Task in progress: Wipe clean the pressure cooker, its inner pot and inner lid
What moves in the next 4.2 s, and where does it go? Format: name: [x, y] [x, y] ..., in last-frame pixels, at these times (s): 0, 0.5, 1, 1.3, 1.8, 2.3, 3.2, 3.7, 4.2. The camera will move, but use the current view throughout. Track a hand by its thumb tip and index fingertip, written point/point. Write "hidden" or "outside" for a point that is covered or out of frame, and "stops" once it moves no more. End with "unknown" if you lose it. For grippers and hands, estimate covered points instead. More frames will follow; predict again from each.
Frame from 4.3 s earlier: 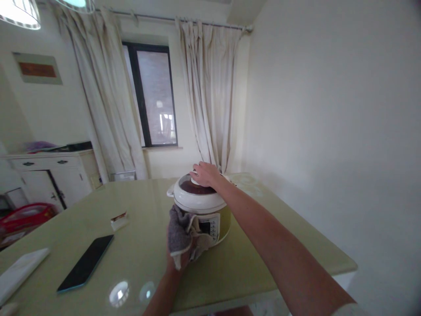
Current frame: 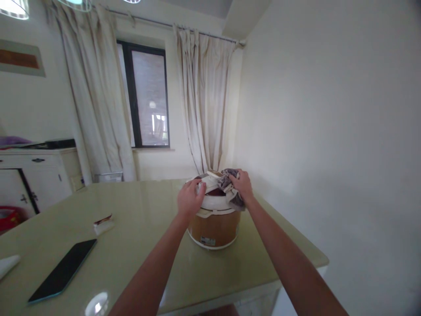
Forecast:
white and gold pressure cooker: [213, 212] [215, 217] [214, 210] [215, 200] [215, 209] [211, 200] [212, 212] [212, 214] [213, 209]
gray cleaning cloth: [230, 187] [219, 195] [232, 187] [217, 221] [243, 217] [219, 211] [225, 201] [214, 201] hidden
left hand: [203, 183]/[203, 181] [203, 181]/[203, 180] [197, 183]/[202, 180] [197, 183]/[203, 180] [197, 184]/[203, 180] [197, 183]/[203, 180] [191, 185]/[200, 181] stops
right hand: [231, 175]/[233, 172] [223, 193]/[227, 182] [233, 178]/[231, 174] [214, 233]/[217, 218] [244, 202]/[240, 196] [209, 222]/[220, 206] [221, 186]/[227, 180] [213, 186]/[214, 179] unknown

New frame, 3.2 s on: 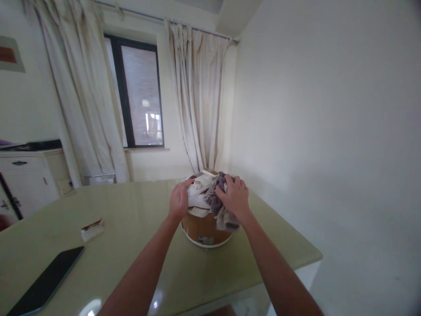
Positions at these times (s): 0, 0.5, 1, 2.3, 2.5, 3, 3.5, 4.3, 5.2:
white and gold pressure cooker: [206, 212] [206, 214] [207, 209] [213, 188] [208, 200] [208, 209] [208, 208] [208, 201] [208, 208]
gray cleaning cloth: [219, 200] [208, 201] hidden [208, 215] [212, 211] [231, 212] [244, 203] [212, 220] [212, 209]
right hand: [216, 185]/[221, 179] [207, 186]/[208, 178] unknown

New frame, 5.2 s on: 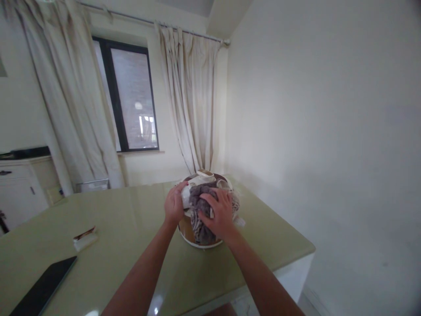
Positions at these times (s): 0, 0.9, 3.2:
gray cleaning cloth: [208, 210] [228, 225] [176, 198]
left hand: [177, 190]/[187, 183] [177, 190]/[186, 183] [173, 181]/[178, 184]
right hand: [202, 206]/[202, 195] [235, 219]/[237, 208] [198, 173]/[196, 171]

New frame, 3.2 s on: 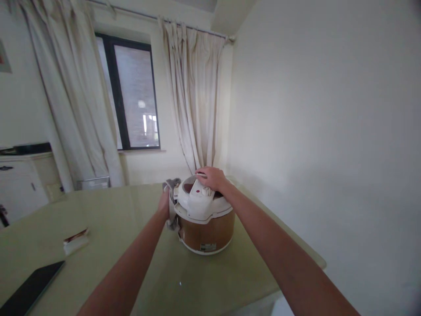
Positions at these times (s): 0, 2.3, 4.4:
gray cleaning cloth: [173, 202] [202, 239] [172, 210]
left hand: [170, 184]/[175, 186] [206, 249]/[229, 250] [175, 212]/[166, 201]
right hand: [197, 176]/[195, 174] [194, 176]/[201, 176] [207, 162]/[202, 173]

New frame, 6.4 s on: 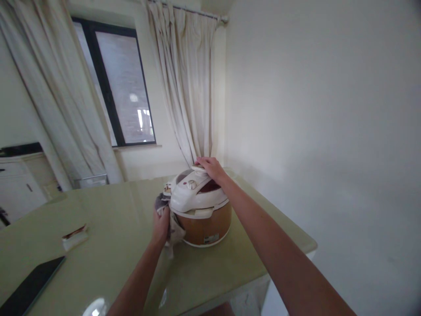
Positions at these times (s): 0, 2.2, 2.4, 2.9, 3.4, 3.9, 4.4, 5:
white and gold pressure cooker: [201, 207] [201, 205] [200, 206] [199, 205] [200, 194] [203, 211] [199, 205] [201, 207]
gray cleaning cloth: [170, 221] [175, 232] [192, 240] [221, 229] [209, 222] [206, 196] [218, 212] [182, 233]
left hand: [169, 202]/[168, 199] [180, 228]/[170, 221] [198, 242]/[191, 231] [234, 237]/[244, 231] [204, 224]/[208, 204] [211, 199]/[217, 185] [243, 213]/[245, 213] [178, 239]/[186, 232]
right hand: [196, 157]/[194, 164] [195, 158]/[194, 164] [195, 159]/[194, 165] [195, 160]/[194, 166] [195, 160]/[194, 165] [194, 161]/[196, 168] [197, 170]/[198, 169] [196, 172]/[197, 168]

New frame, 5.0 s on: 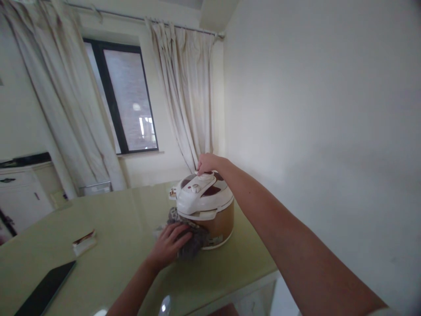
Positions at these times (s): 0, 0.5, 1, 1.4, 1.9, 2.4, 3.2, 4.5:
gray cleaning cloth: [187, 236] [177, 235] [199, 245] [219, 242] [217, 199] [222, 219] [187, 232] [225, 216]
left hand: [184, 242]/[191, 236] [177, 223]/[175, 219] [198, 241]/[193, 230] [221, 241]/[229, 232] [224, 208]/[227, 189] [244, 223]/[245, 225] [184, 233]/[185, 223] [247, 213]/[249, 212]

